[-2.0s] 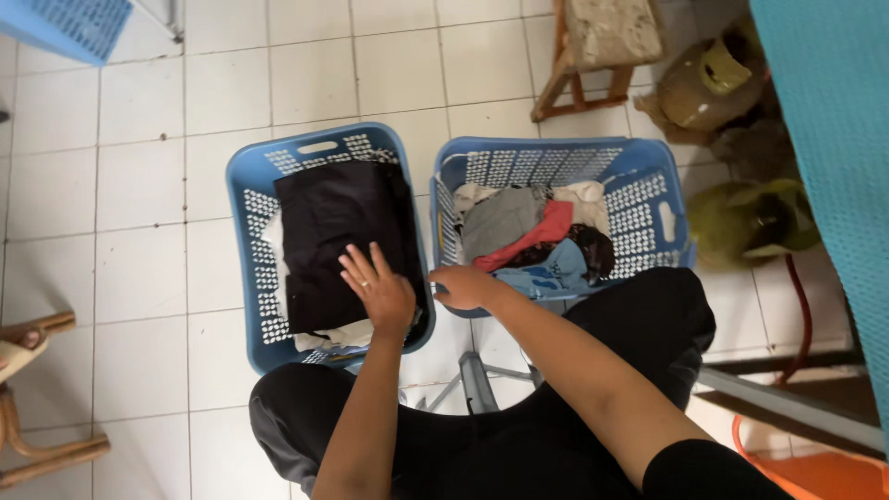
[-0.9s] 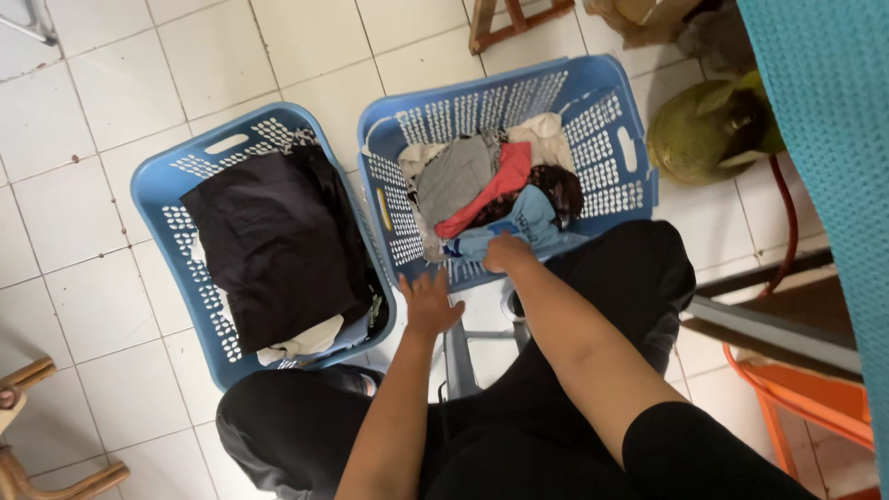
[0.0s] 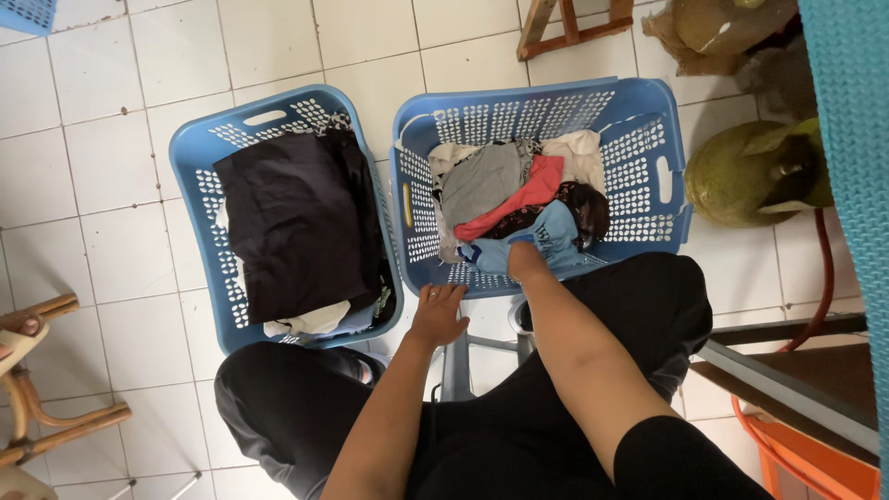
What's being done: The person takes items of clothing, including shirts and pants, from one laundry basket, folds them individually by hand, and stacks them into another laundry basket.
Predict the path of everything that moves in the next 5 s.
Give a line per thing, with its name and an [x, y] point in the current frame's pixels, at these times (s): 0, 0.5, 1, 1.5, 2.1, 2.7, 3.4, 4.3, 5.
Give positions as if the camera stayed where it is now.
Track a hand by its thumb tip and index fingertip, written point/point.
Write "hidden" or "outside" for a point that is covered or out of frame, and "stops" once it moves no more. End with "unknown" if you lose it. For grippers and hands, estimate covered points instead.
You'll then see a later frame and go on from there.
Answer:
light blue printed T-shirt: [536, 242] [534, 239] [491, 224] [473, 237] [466, 240] [448, 228] [470, 233] [467, 235] [420, 208]
left hand: [470, 320]/[465, 288] [462, 317]/[457, 290] [465, 255]/[461, 244] [450, 207]/[462, 218] [436, 209]/[442, 182] [367, 191]/[362, 204] [386, 223]/[384, 244] [393, 194]/[414, 186] [348, 174]/[408, 148]
right hand: [509, 263]/[514, 253] [514, 254]/[519, 260] [531, 208]/[522, 194] [491, 233]/[484, 209] [468, 246]/[467, 177] [484, 243]/[508, 190] [527, 192]/[544, 159] [524, 162]/[536, 178] [438, 239]/[447, 196]

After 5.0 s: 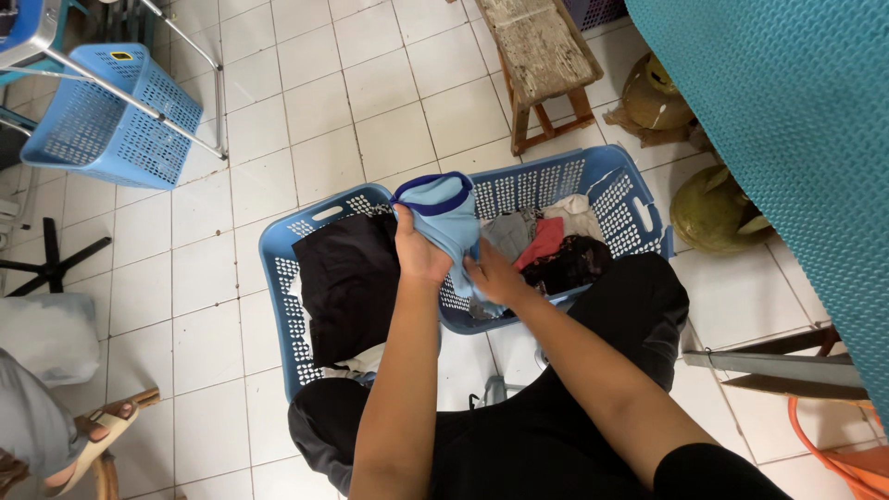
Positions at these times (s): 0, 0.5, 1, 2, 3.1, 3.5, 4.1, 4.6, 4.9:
light blue printed T-shirt: [449, 232] [460, 230] [457, 253] [474, 240] [440, 224] [454, 223] [464, 239] [452, 227] [451, 212]
left hand: [400, 196]/[436, 179] [427, 195]/[457, 187] [418, 212]/[442, 213] [414, 227]/[412, 220] [410, 180]/[417, 170] [417, 187]/[419, 205] [437, 210]/[422, 188] [436, 220]/[431, 177] [441, 234]/[415, 173]
right hand: [464, 256]/[467, 228] [456, 236]/[454, 193] [473, 264]/[503, 206] [512, 190]/[509, 181] [446, 298]/[478, 207] [489, 198]/[470, 188] [485, 197]/[480, 184] [457, 301]/[466, 276] [471, 239]/[468, 223]

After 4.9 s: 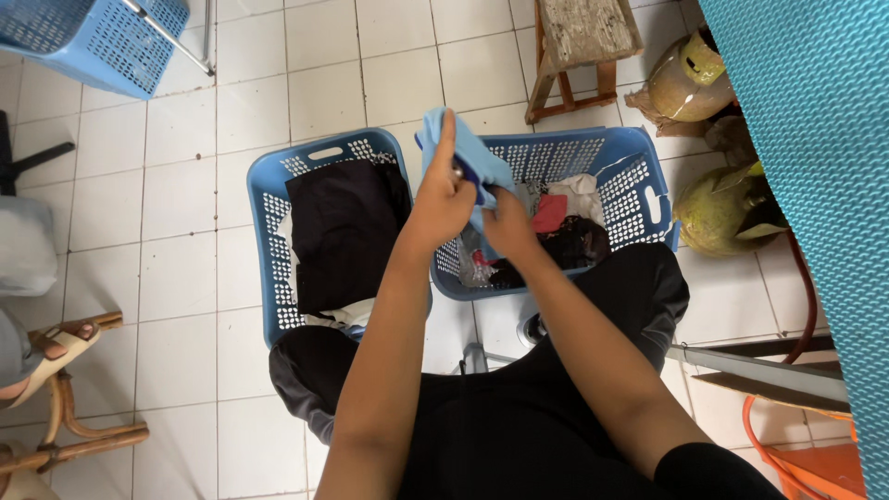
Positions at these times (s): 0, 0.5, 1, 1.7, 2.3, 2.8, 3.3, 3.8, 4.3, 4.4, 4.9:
light blue printed T-shirt: [472, 169] [503, 191] [495, 179] [494, 208] [485, 183] [472, 164] [483, 193] [485, 205] [495, 226] [492, 231] [484, 214]
left hand: [461, 191]/[445, 118] [431, 156]/[426, 151] [453, 174]/[423, 152] [448, 138]/[447, 151] [450, 154]/[446, 150] [414, 154]/[436, 108] [448, 160]/[453, 169] [437, 171]/[443, 182] [449, 245]/[448, 207] [444, 242]/[446, 215] [451, 211]/[446, 217]
right hand: [485, 202]/[484, 184] [571, 152]/[568, 147] [572, 115]/[567, 124] [531, 160]/[508, 163] [505, 201]/[515, 172] [495, 167]/[498, 134] [515, 180]/[509, 175] [535, 179]/[529, 175] [500, 215]/[558, 177] [502, 241]/[525, 189] [528, 200]/[529, 200]

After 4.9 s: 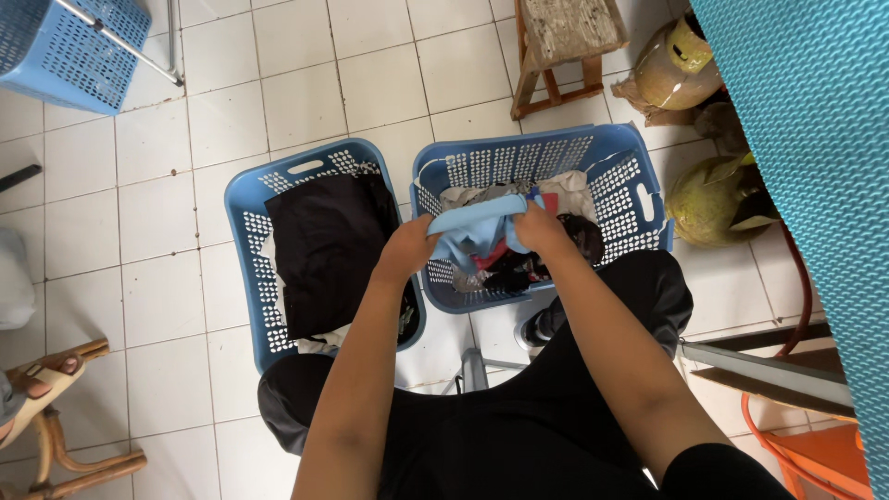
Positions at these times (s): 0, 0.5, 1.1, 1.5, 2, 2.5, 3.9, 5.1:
light blue printed T-shirt: [474, 229] [473, 218] [448, 213] [436, 230] [439, 221] [461, 212] [450, 223] [436, 204]
left hand: [439, 229]/[434, 234] [436, 212]/[433, 208] [398, 210]/[428, 200] [384, 225]/[422, 205] [372, 222]/[425, 183] [363, 222]/[411, 187] [434, 249]/[439, 212] [443, 237]/[428, 202]
right hand: [518, 213]/[519, 211] [513, 197]/[505, 193] [442, 283]/[458, 267] [443, 205]/[448, 163] [491, 205]/[488, 182] [485, 213]/[493, 189] [492, 223]/[492, 195] [474, 183]/[492, 172]

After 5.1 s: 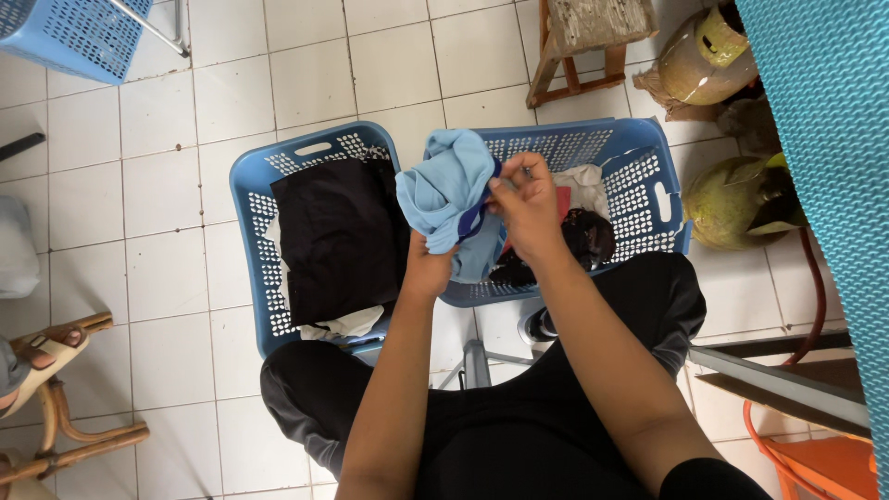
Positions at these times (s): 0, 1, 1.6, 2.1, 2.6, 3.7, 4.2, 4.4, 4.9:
light blue printed T-shirt: [451, 197] [471, 238] [457, 241] [456, 228] [482, 206] [478, 223] [471, 211] [477, 208] [489, 213]
left hand: [456, 232]/[443, 194] [414, 213]/[445, 197] [401, 206]/[444, 189] [382, 200]/[421, 181] [434, 231]/[439, 192] [418, 198]/[430, 194] [402, 193]/[420, 184] [408, 194]/[428, 187] [444, 225]/[438, 200]
right hand: [493, 178]/[512, 168] [502, 130]/[485, 143] [463, 207]/[448, 163] [485, 230]/[479, 194] [518, 172]/[523, 159] [533, 171]/[532, 167] [517, 191]/[526, 160] [531, 180]/[532, 154] [543, 183]/[535, 156]

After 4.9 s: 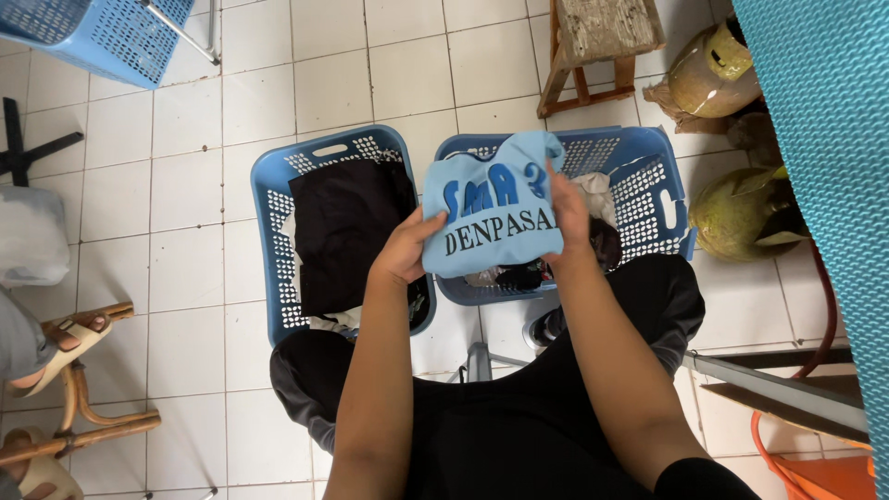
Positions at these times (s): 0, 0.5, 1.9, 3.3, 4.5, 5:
light blue printed T-shirt: [492, 207] [484, 209] [363, 193] [343, 211] stops
left hand: [448, 216]/[443, 194] [460, 217]/[455, 204] [333, 208]/[323, 185] [375, 245]/[349, 223] [477, 288]/[460, 272] [478, 285]/[464, 273]
right hand: [544, 180]/[538, 155] [524, 205]/[527, 162] [381, 185]/[382, 137] [389, 268]/[383, 244] [519, 243]/[523, 240] [513, 227]/[519, 218]

